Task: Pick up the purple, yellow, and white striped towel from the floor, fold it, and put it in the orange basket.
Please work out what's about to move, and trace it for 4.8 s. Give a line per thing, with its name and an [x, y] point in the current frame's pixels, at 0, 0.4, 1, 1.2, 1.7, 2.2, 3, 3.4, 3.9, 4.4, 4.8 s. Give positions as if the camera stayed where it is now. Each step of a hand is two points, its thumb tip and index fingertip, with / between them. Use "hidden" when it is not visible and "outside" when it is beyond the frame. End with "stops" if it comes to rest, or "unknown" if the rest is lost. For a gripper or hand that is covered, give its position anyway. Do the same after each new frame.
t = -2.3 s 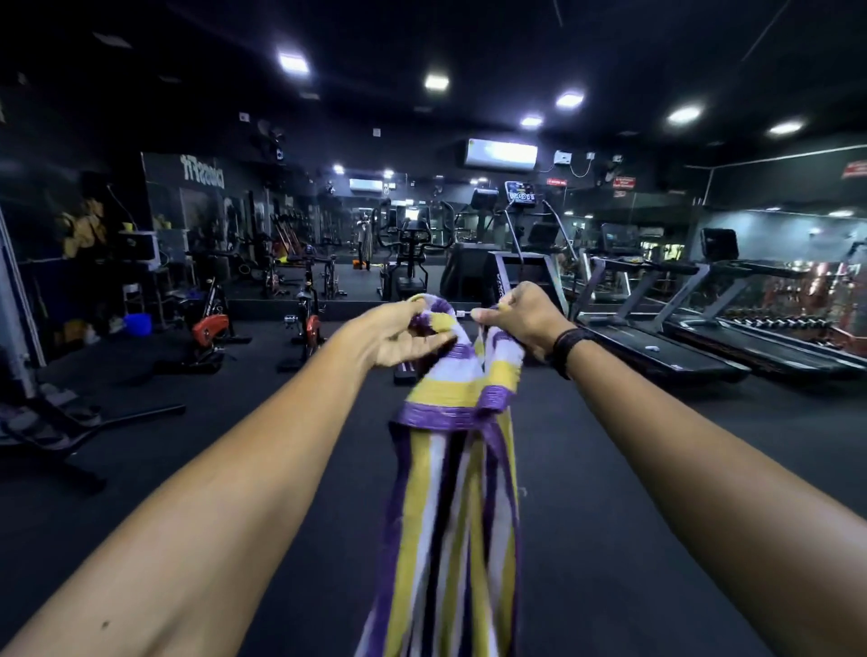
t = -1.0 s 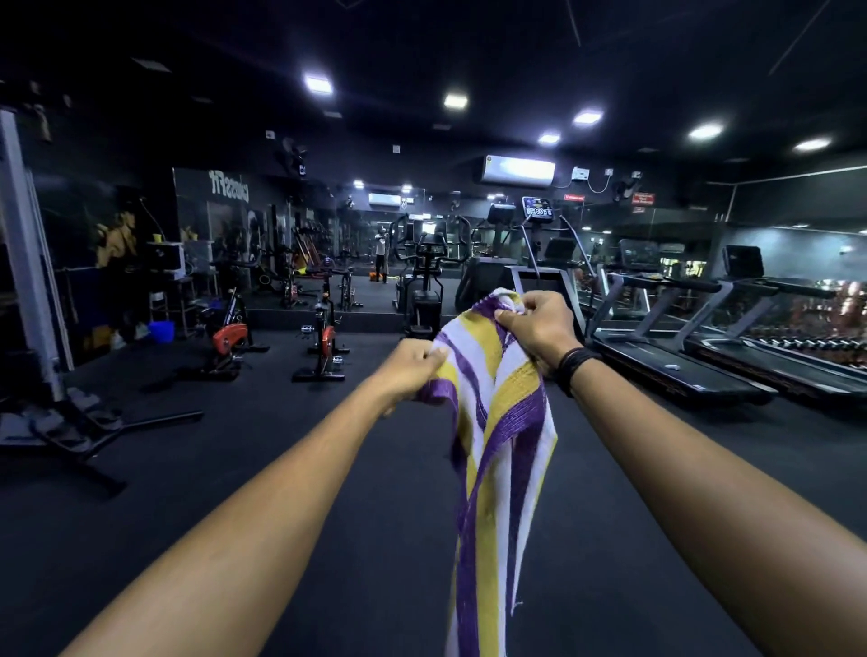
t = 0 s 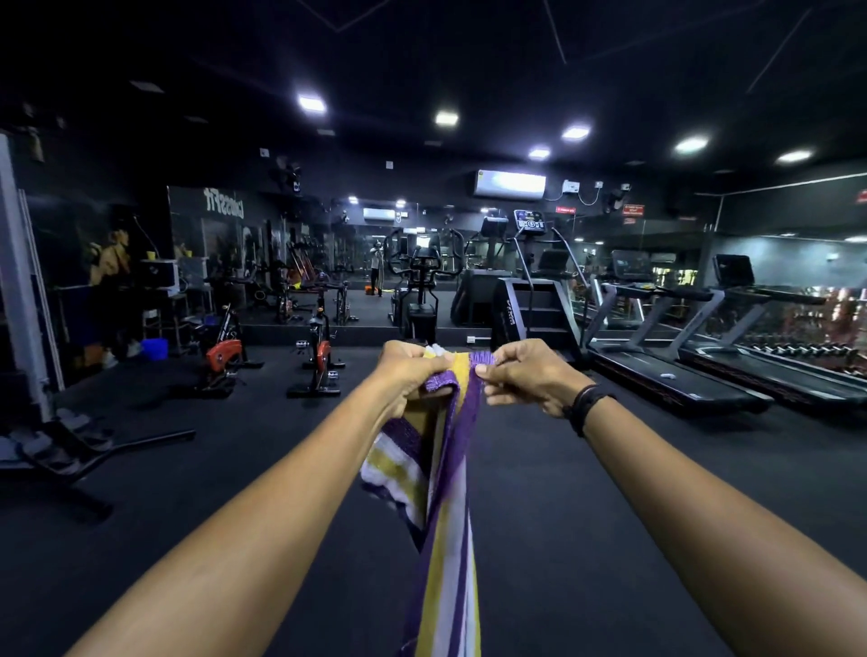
purple, yellow and white striped towel: [440, 501] [423, 505] [432, 504] [437, 497] [438, 511] [409, 499] [427, 484] [432, 463] [438, 428] [443, 410] [447, 423]
left hand: [454, 363]/[447, 371] [434, 368]/[441, 371] [437, 366]/[448, 371] [451, 347]/[452, 357] [416, 316]/[427, 328] [397, 300]/[402, 311] [373, 336]/[342, 350] [363, 297]/[346, 316] [373, 253]/[351, 268] [451, 245]/[451, 261] [441, 275]/[454, 267]
right hand: [474, 371]/[492, 371] [441, 374]/[452, 378] [473, 374]/[466, 365] [455, 397]/[450, 376] [451, 395]/[451, 371] [437, 451]/[465, 443] [521, 343]/[541, 361] [521, 298]/[543, 313] [527, 252]/[552, 265] [440, 236]/[459, 251] [456, 269]/[469, 245]

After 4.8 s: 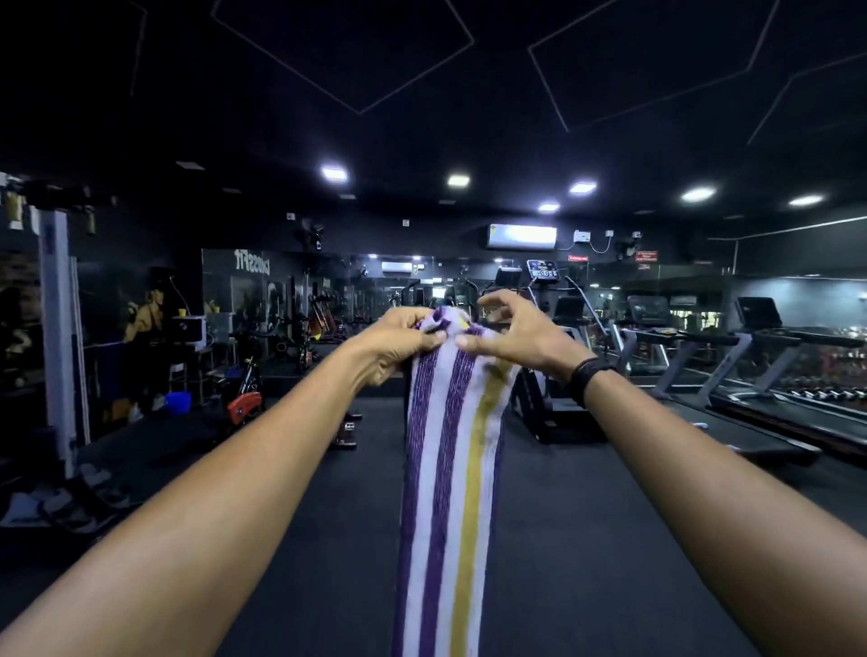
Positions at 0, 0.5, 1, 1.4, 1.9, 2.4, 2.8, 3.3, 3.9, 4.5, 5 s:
purple, yellow and white striped towel: [452, 494] [447, 478] [426, 515] [431, 518] [417, 519] [434, 529] [446, 543] [447, 523] [440, 534] [471, 503] [460, 525]
left hand: [445, 344]/[457, 335] [461, 405]/[457, 395] [409, 326]/[414, 343] [422, 386]/[439, 412] [431, 386]/[437, 380] [416, 400]/[391, 323] [421, 408]/[417, 356] [427, 373]/[421, 352] [424, 362]/[419, 345] [451, 418]/[454, 422] [427, 458]/[426, 431]
right hand: [458, 338]/[471, 314] [460, 315]/[467, 311] [453, 407]/[454, 430] [475, 346]/[462, 352] [462, 404]/[460, 404] [451, 398]/[452, 365] [469, 399]/[476, 346] [481, 358]/[483, 344] [469, 369]/[486, 360] [525, 316]/[495, 347] [482, 416]/[498, 391]

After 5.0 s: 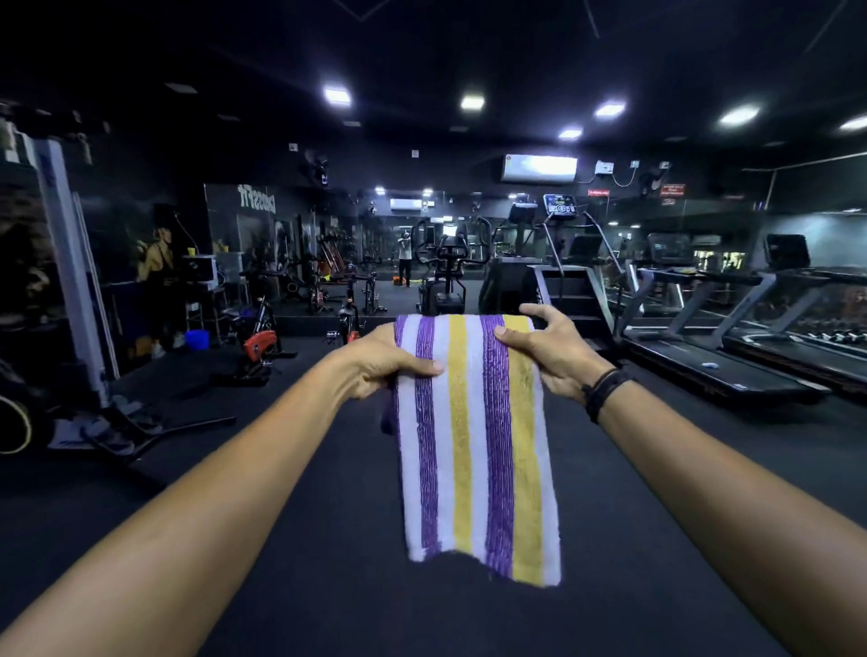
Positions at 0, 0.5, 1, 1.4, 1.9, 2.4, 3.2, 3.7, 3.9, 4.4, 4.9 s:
purple, yellow and white striped towel: [474, 440] [445, 437] [470, 421] [499, 404] [333, 457] outside hidden hidden hidden hidden hidden
left hand: [442, 376]/[440, 351] [443, 368]/[429, 344] [442, 319]/[431, 326] [393, 368]/[358, 333] [174, 451]/[128, 429] outside unknown
right hand: [498, 337]/[515, 314] [486, 374]/[487, 342] [466, 364]/[468, 339] [473, 355]/[490, 331] [265, 425]/[291, 397] outside unknown

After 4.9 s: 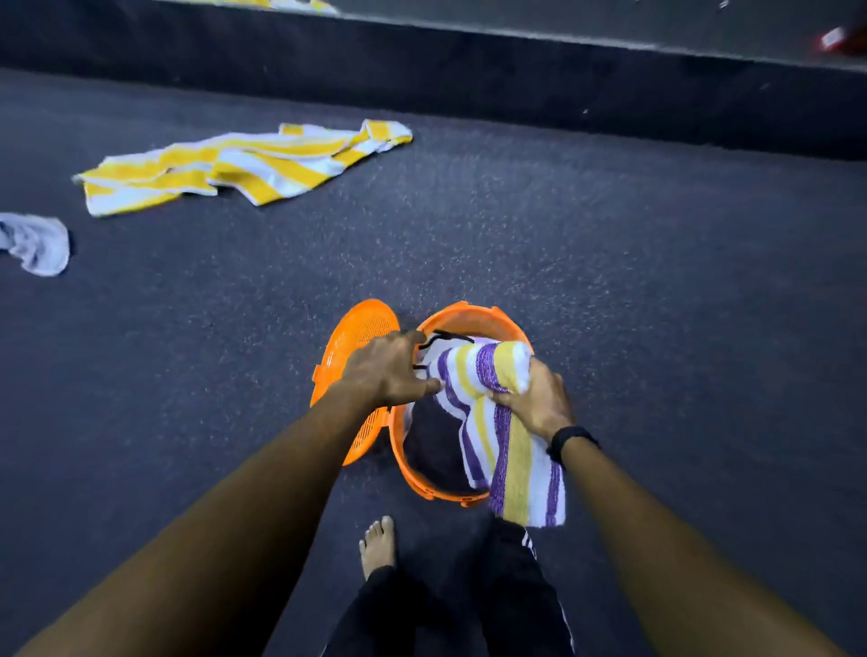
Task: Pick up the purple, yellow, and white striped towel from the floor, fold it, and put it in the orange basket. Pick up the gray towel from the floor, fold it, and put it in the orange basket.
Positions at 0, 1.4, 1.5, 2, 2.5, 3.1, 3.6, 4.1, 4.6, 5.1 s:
purple, yellow and white striped towel: [503, 427] [445, 407] [444, 403] [453, 423] hidden hidden hidden hidden hidden hidden
right hand: [475, 396]/[500, 371] [447, 440]/[449, 373] [448, 415]/[454, 359] [431, 94]/[453, 29] unknown

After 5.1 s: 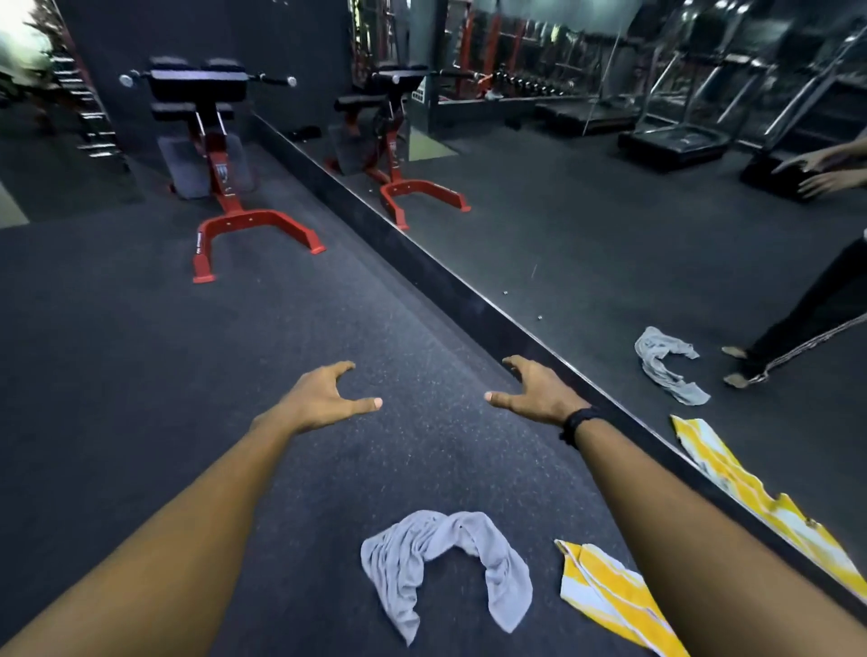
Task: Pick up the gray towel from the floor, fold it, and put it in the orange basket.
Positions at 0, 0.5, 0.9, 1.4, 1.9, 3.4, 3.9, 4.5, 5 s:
gray towel: [444, 535] [444, 535] [444, 535] [444, 535] [436, 535] [483, 267] [491, 276] [463, 214] [457, 210]
left hand: [382, 400]/[352, 363] [423, 373]/[402, 352] [424, 432]/[410, 414] [408, 510]/[398, 493] [401, 535]/[396, 521] [467, 294]/[453, 311] [449, 216]/[438, 206] [410, 70]/[412, 61] [396, 32]/outside
right hand: [483, 398]/[505, 363] [481, 374]/[494, 353] [464, 437]/[475, 421] [444, 530]/[456, 529] [436, 539]/[442, 544] [514, 77]/[501, 66] [545, 54]/[538, 49] [557, 55]/outside [570, 58]/[598, 22]

